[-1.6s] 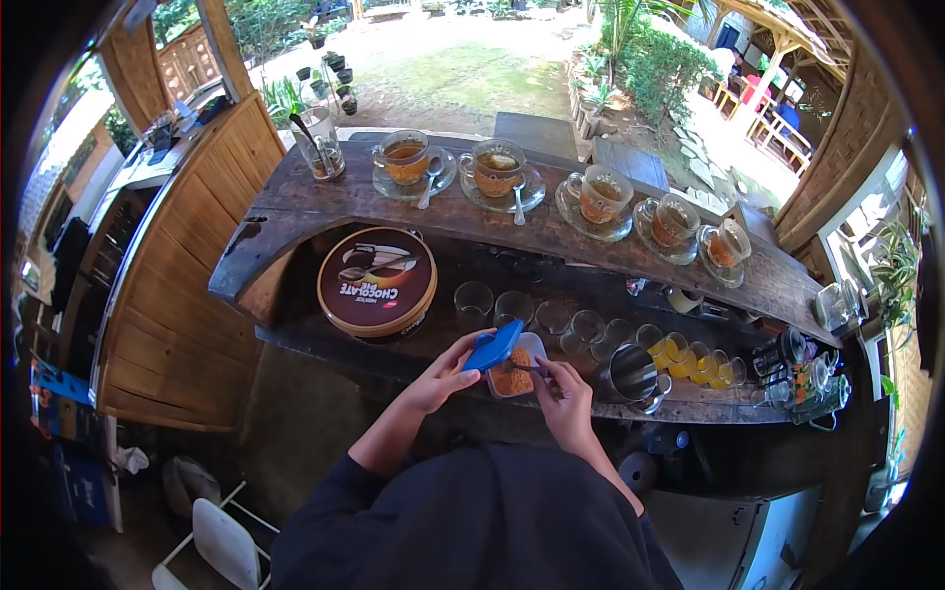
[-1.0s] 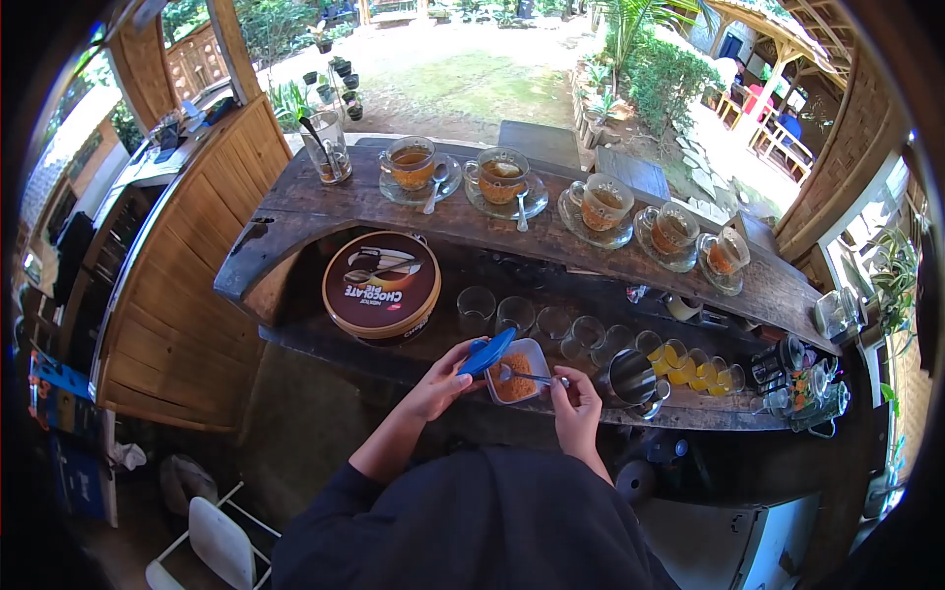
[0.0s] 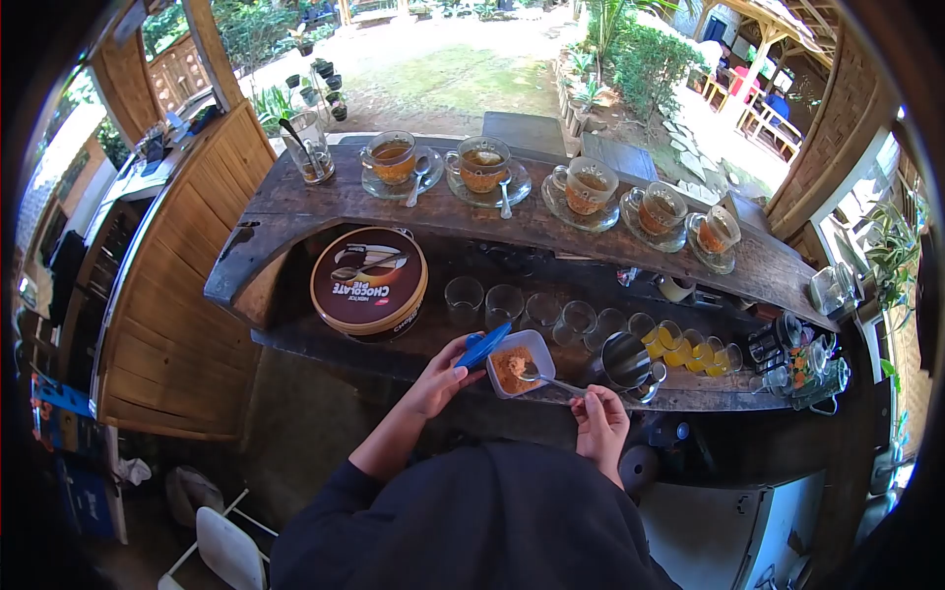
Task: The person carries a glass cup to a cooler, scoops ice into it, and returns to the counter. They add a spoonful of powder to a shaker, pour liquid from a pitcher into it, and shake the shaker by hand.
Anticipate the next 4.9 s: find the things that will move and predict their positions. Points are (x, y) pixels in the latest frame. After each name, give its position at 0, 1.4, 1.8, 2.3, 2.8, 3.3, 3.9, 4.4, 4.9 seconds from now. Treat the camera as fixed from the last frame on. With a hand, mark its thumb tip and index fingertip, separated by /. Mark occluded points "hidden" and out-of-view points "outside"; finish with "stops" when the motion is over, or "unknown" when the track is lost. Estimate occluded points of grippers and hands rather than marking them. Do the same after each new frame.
blue container lid: (483, 347) (472, 344) (501, 362) (512, 363) (504, 361) (467, 365) (463, 356) (395, 371) (265, 326)
clear plastic container of orange powder: (520, 364) (520, 364) (520, 364) (520, 365) (494, 369) (443, 384) (444, 371) (383, 384) (271, 333)
metal spoon: (552, 381) (544, 365) (554, 375) (555, 377) (544, 376) (504, 371) (496, 365) (428, 368) (282, 301)
left hand: (465, 371)/(478, 336) (454, 365)/(468, 332) (500, 395)/(498, 340) (516, 401)/(514, 348) (505, 399)/(505, 348) (476, 404)/(459, 357) (468, 396)/(451, 350) (407, 405)/(378, 366) (288, 341)/(252, 326)
right hand: (590, 397)/(590, 388) (578, 390)/(577, 376) (547, 393)/(569, 364) (528, 401)/(554, 369) (522, 396)/(540, 367) (492, 393)/(507, 361) (484, 386)/(498, 358) (450, 401)/(457, 367) (466, 423)/(461, 408)

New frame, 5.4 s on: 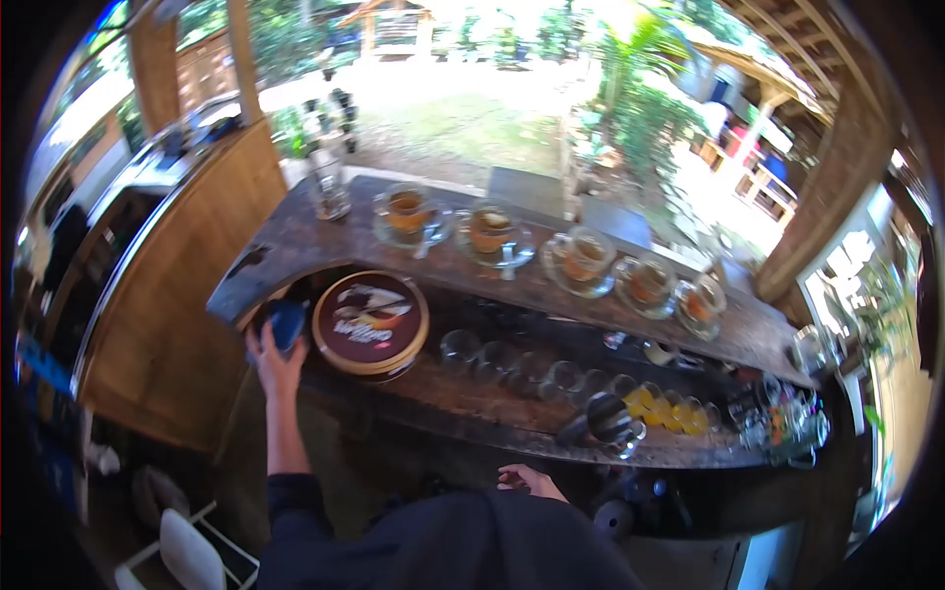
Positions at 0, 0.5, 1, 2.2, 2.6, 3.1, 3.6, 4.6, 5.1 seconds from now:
glass pitcher with orange fruit print: (778, 420) (778, 420) (778, 420) (778, 423) (786, 466) (772, 479) (712, 447) (669, 432) (662, 431)
left hand: (296, 342)/(266, 319) (275, 337)/(243, 325) (690, 449)/(695, 435) (663, 456)/(668, 449) (648, 449)/(651, 442) (697, 476)/(705, 469) (683, 489)/(675, 439) (664, 481)/(671, 453) (668, 482)/(670, 469)
right hand: (503, 488)/(502, 470) (626, 505)/(626, 492) (788, 458)/(787, 449) (804, 424)/(800, 412) (809, 467)/(807, 455) (806, 481)/(800, 461) (760, 445)/(745, 419) (693, 427)/(725, 399) (680, 430)/(720, 393)

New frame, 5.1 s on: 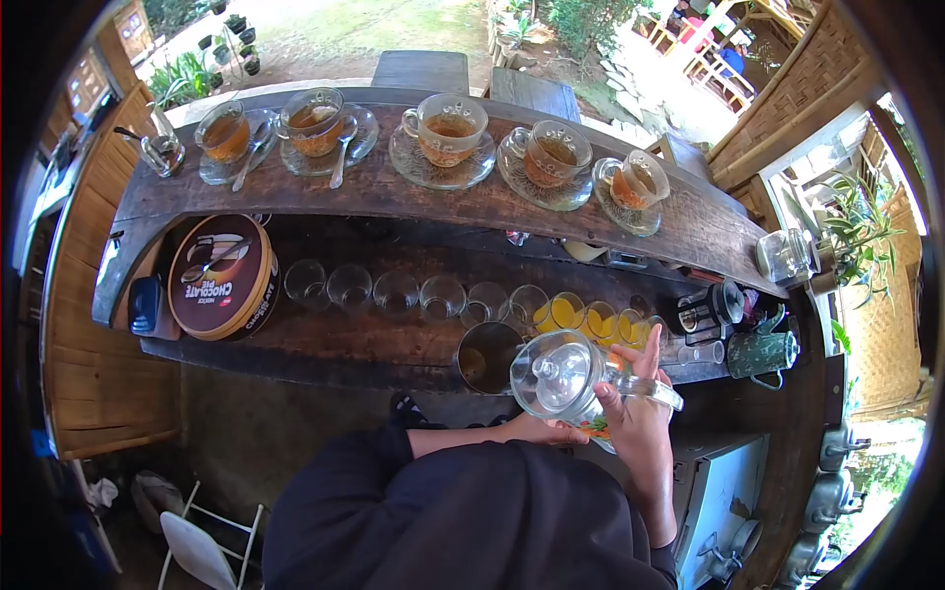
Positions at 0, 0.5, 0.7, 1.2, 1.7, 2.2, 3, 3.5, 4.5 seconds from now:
glass pitcher with orange fruit print: (570, 382) (561, 374) (559, 375) (563, 375) (562, 378) (562, 381) (559, 383) (579, 384) (740, 415)
left hand: (588, 442)/(594, 416) (587, 430)/(591, 422) (590, 436)/(594, 420) (593, 433)/(598, 420) (594, 433)/(600, 421) (591, 430)/(596, 429) (586, 436)/(591, 419) (559, 438)/(560, 384) (661, 436)/(657, 426)

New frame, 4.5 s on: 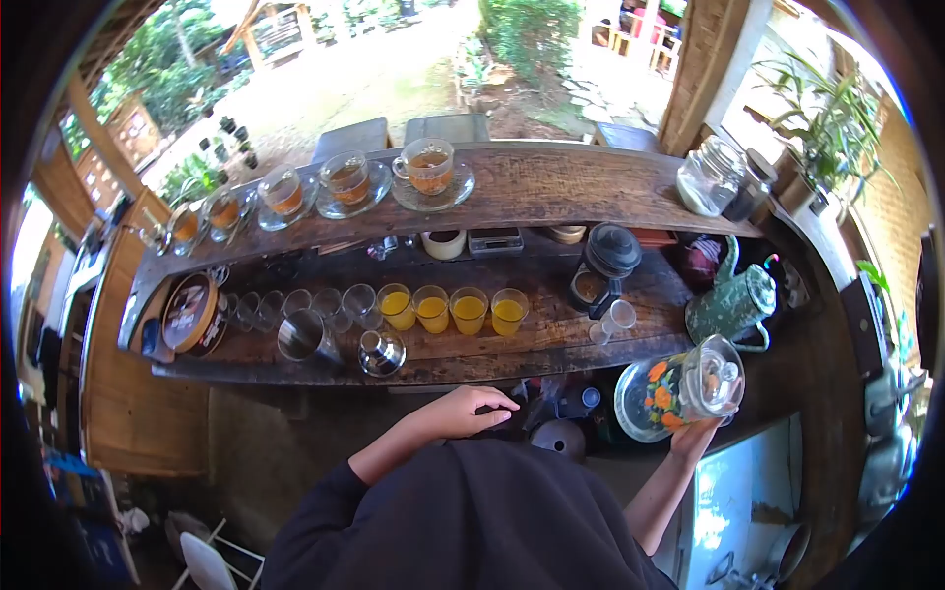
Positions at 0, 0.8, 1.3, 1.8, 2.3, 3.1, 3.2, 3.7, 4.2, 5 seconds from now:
glass pitcher with orange fruit print: (679, 389) (675, 291) stops
steel cocktail shaker cup: (306, 338) (306, 338) (306, 338) (306, 338) (308, 340) (280, 347) (281, 347) (285, 350) (278, 353) (319, 358)
steel cocktail shaker top: (381, 353) (381, 353) (381, 353) (379, 355) (343, 329) (292, 329) (294, 328) (302, 330) (321, 324) (379, 296)
left hand: (508, 419)/(515, 410) (411, 411)/(415, 402) (365, 408)/(375, 401) (318, 378)/(298, 347) (323, 374)/(308, 327) (324, 377)/(312, 331) (325, 377)/(312, 331) (325, 377)/(311, 330) (312, 382)/(308, 335) (349, 403)/(364, 325)
right hand: (733, 408)/(731, 376) (716, 300)/(721, 300) (672, 338)/(683, 327) (368, 377)/(370, 334) (314, 367)/(335, 306) (273, 358)/(262, 305) (274, 356)/(265, 303) (277, 354)/(274, 309) (276, 359)/(285, 304) (316, 353)/(335, 253)

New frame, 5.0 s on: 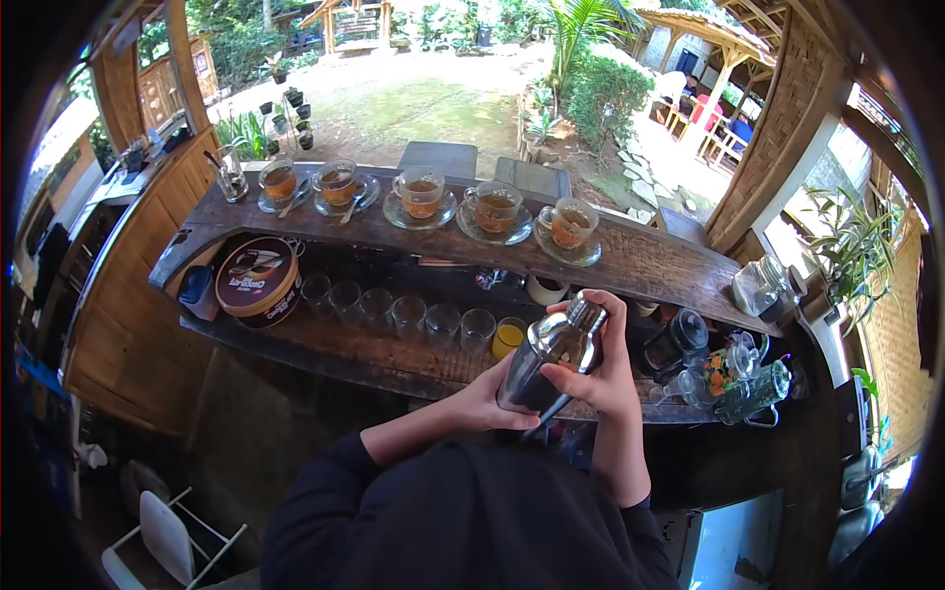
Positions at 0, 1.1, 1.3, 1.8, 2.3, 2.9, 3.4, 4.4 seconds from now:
steel cocktail shaker cup: (534, 378) (590, 380) (607, 392) (635, 390) (750, 353) (772, 352) (796, 262) (832, 377)
steel cocktail shaker top: (570, 333) (643, 326) (659, 342) (682, 380) (769, 379) (755, 478) (851, 323) (830, 464)
left hand: (536, 421)/(547, 355) (555, 352)/(591, 371) (568, 362)/(602, 384) (573, 347)/(616, 352) (723, 285)/(747, 302) (748, 258)/(764, 288) (785, 213)/(805, 246) (835, 298)/(834, 306)
right hand: (546, 373)/(585, 293) (662, 340)/(681, 306) (659, 358)/(684, 314) (664, 422)/(739, 364) (754, 427)/(811, 452) (735, 470)/(787, 488) (786, 327)/(899, 306) (816, 465)/(869, 445)

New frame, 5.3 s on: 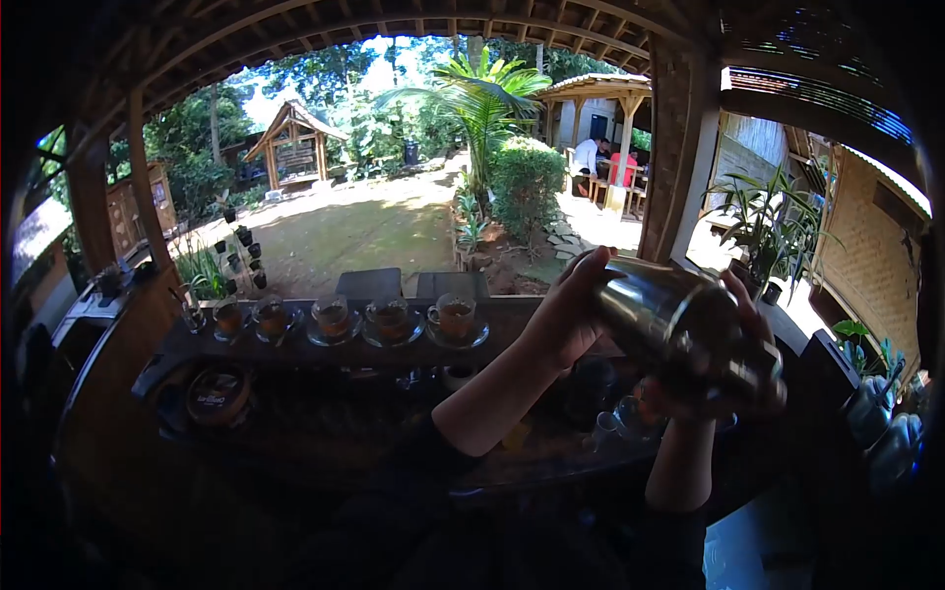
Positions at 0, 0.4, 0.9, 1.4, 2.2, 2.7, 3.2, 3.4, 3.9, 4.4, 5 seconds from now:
steel cocktail shaker cup: (644, 307) (549, 318) (322, 380) (251, 385) (263, 415) (326, 431) (406, 415) (416, 463) (321, 415) (259, 373) (254, 358)
steel cocktail shaker top: (721, 351) (598, 429) (348, 480) (266, 428) (280, 514) (343, 463) (416, 404) (456, 562) (344, 522) (282, 397) (268, 362)
left hand: (595, 253)/(627, 257) (514, 260)/(552, 243) (315, 333)/(347, 316) (256, 351)/(274, 332) (241, 383)/(259, 363) (325, 398)/(339, 375) (378, 399)/(386, 395) (364, 408)/(399, 393) (299, 368)/(325, 358) (269, 346)/(288, 339) (260, 355)/(285, 341)
right hand: (649, 375)/(746, 330) (536, 421)/(597, 425) (330, 473)/(298, 502) (262, 439)/(218, 435) (299, 528)/(278, 564) (377, 495)/(349, 490) (419, 461)/(417, 414) (475, 565)/outside (379, 565)/(328, 535) (256, 421)/(231, 385) (230, 395)/(223, 335)

